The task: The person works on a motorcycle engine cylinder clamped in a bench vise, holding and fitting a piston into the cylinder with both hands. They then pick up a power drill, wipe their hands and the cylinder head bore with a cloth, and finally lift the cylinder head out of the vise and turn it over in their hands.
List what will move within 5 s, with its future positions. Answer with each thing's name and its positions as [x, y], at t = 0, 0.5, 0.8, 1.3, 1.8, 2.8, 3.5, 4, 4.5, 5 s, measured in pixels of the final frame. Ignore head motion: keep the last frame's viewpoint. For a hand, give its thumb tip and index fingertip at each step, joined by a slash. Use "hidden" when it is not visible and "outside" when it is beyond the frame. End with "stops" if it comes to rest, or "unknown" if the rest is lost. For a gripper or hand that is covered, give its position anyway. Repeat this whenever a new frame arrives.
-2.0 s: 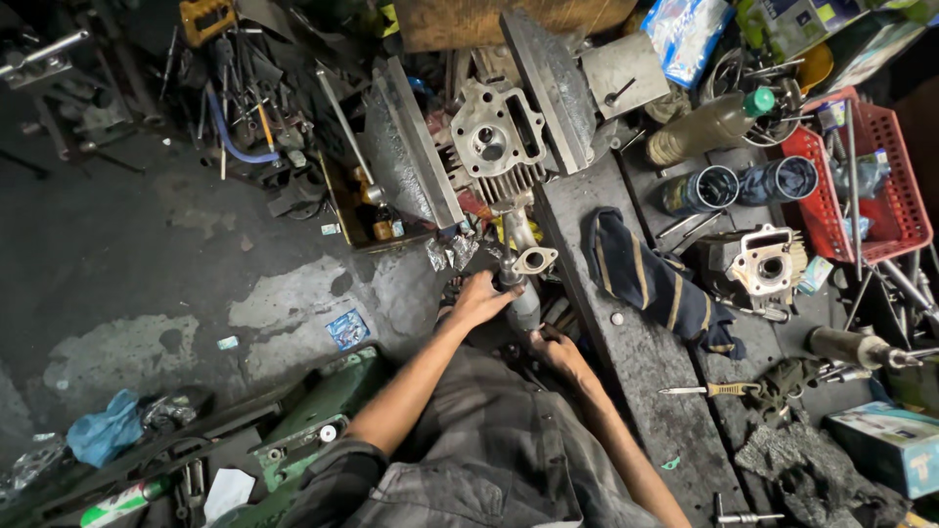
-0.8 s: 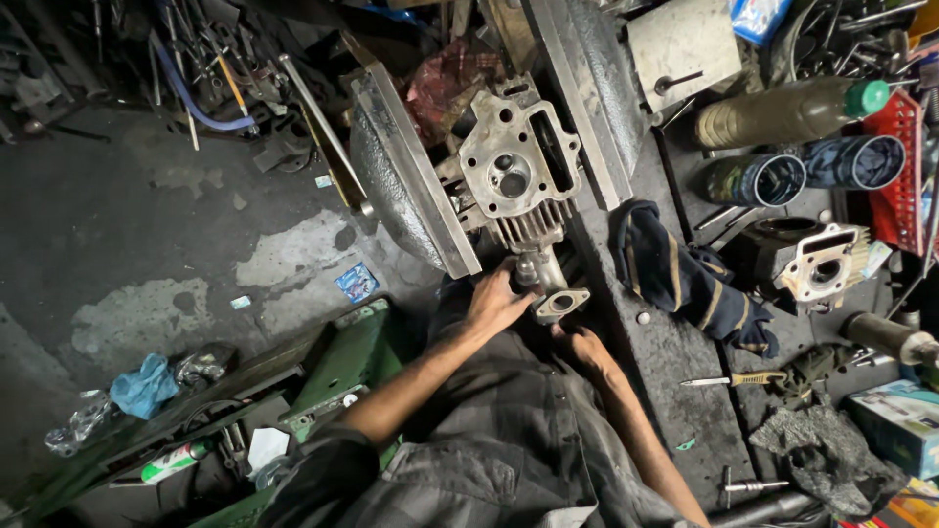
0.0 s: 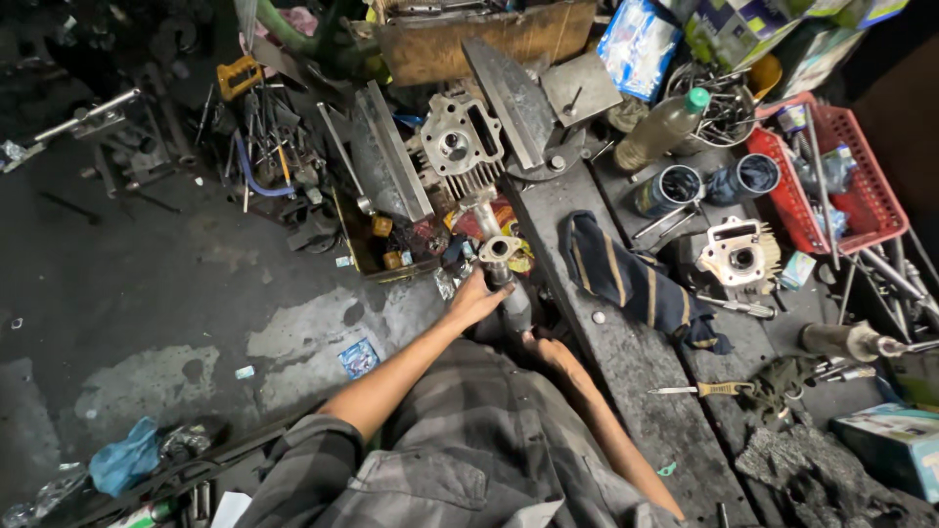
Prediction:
left hand: [514, 285]/[492, 256] [514, 269]/[481, 237] [514, 272]/[487, 243] [514, 283]/[489, 259] [517, 288]/[497, 253] [509, 296]/[496, 276] stops

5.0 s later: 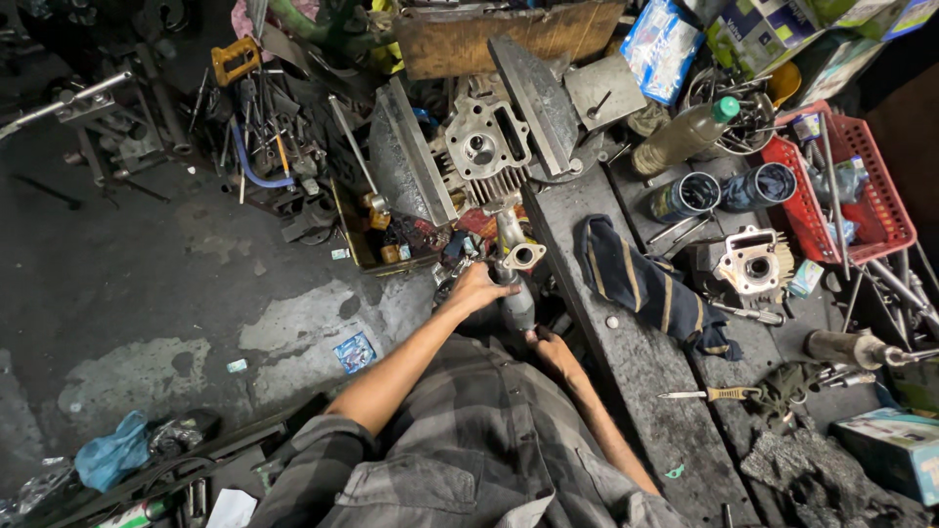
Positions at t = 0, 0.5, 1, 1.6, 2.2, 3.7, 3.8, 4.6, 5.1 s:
right hand: [523, 328]/[528, 323] [521, 304]/[502, 333] [517, 326]/[508, 333] [518, 326]/[518, 330] [522, 328]/[516, 334] [526, 327]/[520, 333] stops

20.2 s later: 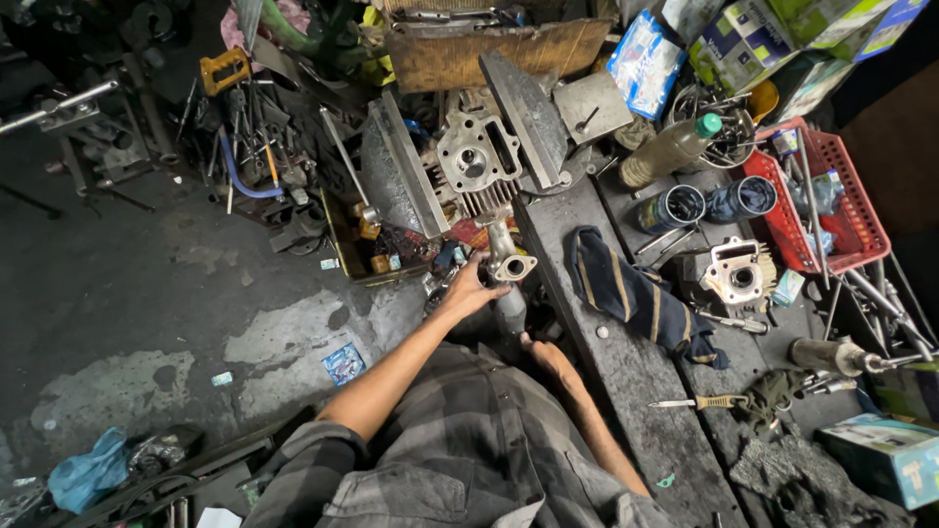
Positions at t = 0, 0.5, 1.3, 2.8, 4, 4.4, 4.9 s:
right hand: [521, 335]/[523, 347] [521, 331]/[519, 336] [518, 332]/[519, 335] [512, 330]/[515, 330] stops

